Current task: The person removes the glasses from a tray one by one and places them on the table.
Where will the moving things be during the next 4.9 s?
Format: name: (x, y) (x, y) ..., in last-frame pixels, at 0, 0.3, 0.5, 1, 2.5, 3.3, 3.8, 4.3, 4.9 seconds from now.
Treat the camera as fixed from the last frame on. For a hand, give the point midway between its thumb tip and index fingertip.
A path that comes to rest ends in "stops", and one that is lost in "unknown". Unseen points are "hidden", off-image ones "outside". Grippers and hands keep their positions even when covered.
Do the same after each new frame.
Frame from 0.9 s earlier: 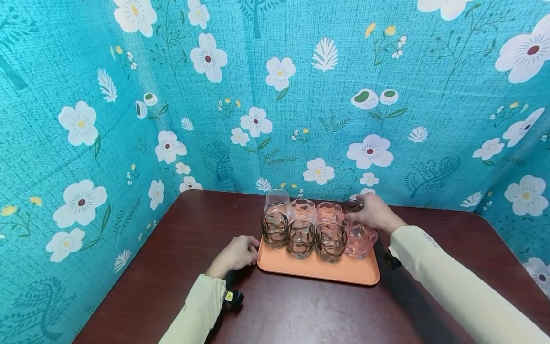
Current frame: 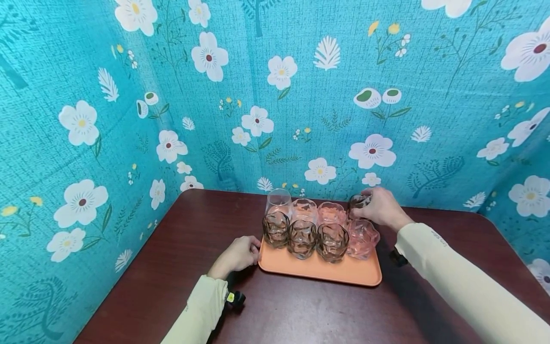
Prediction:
smoky textured glass: (361, 205) (377, 206) (387, 207) (386, 213) (384, 207) stops
pink textured glass: (362, 239) (362, 239) (362, 239) (362, 239) (362, 239) (362, 238) (364, 238) (367, 238) (397, 234)
right hand: (363, 202) (380, 197) (389, 198) (390, 202) (348, 206) (363, 229) (366, 233) (370, 233) (405, 227)

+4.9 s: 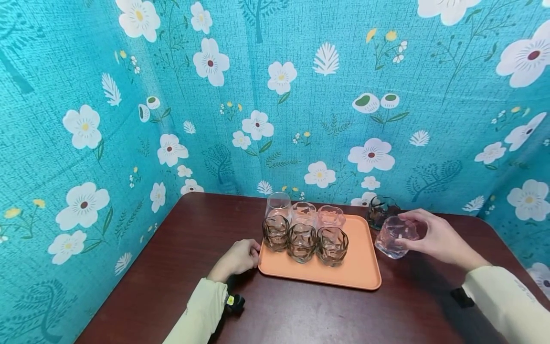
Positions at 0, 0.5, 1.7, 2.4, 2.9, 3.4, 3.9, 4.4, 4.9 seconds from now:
pink textured glass: (396, 237) (418, 228) (411, 217) stops
pale pink textured glass: (330, 217) (330, 217) (330, 217) (330, 217) (330, 217) (330, 217) (330, 216) (331, 215) (346, 212)
right hand: (404, 230) (427, 221) (420, 210) (384, 202) (343, 208) (331, 211) (330, 213) (331, 213) (348, 207)

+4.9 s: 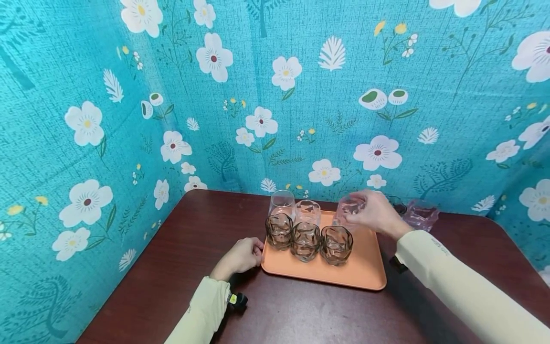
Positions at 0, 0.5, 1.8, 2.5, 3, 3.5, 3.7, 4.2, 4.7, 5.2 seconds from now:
pale pink textured glass: (352, 211) (387, 219) (396, 235) (397, 234) (398, 230) stops
smoky textured glass: (336, 245) (336, 245) (336, 245) (336, 245) (336, 245) (336, 245) (336, 245) (337, 245) (350, 246) (391, 252)
right hand: (353, 206) (388, 213) (398, 228) (397, 225) (383, 222) (349, 235) (343, 237) (341, 239) (355, 239) (397, 246)

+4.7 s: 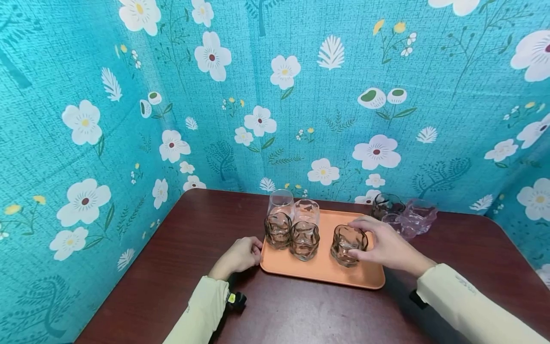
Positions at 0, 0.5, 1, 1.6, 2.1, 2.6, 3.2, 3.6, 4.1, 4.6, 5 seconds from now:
smoky textured glass: (349, 246) (389, 251) (436, 257) (433, 241) stops
clear textured glass: (306, 212) (306, 212) (306, 212) (306, 212) (306, 212) (306, 212) (306, 212) (306, 212) (307, 213) (313, 213) (330, 214)
right hand: (354, 239) (396, 245) (443, 250) (438, 235) (436, 229) (390, 216) (330, 211) (314, 208) (312, 209) (317, 209) (337, 206)

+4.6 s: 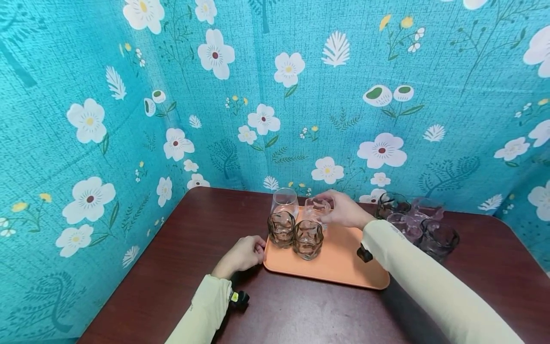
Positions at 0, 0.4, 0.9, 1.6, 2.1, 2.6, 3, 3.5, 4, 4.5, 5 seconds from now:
clear textured glass: (317, 212) (333, 213) (378, 231) (410, 264) stops
smoky textured glass: (308, 239) (308, 239) (308, 239) (308, 239) (308, 239) (308, 239) (308, 240) (311, 240) (336, 245) (407, 257) (474, 286)
right hand: (321, 208) (341, 206) (388, 224) (418, 257) (414, 254) (341, 240) (312, 234) (313, 234) (341, 238) (413, 251) (482, 279)

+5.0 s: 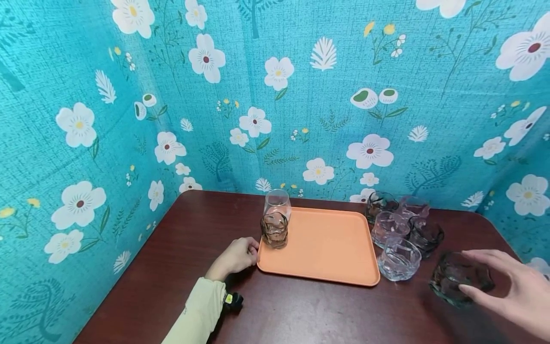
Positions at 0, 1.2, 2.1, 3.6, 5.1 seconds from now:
smoky textured glass: (458, 278) (438, 268) (438, 268) hidden hidden
tall clear glass: (277, 204) (277, 204) (277, 204) (333, 211) (407, 294)
right hand: (465, 271) (436, 241) (290, 208) (338, 202) (404, 274)

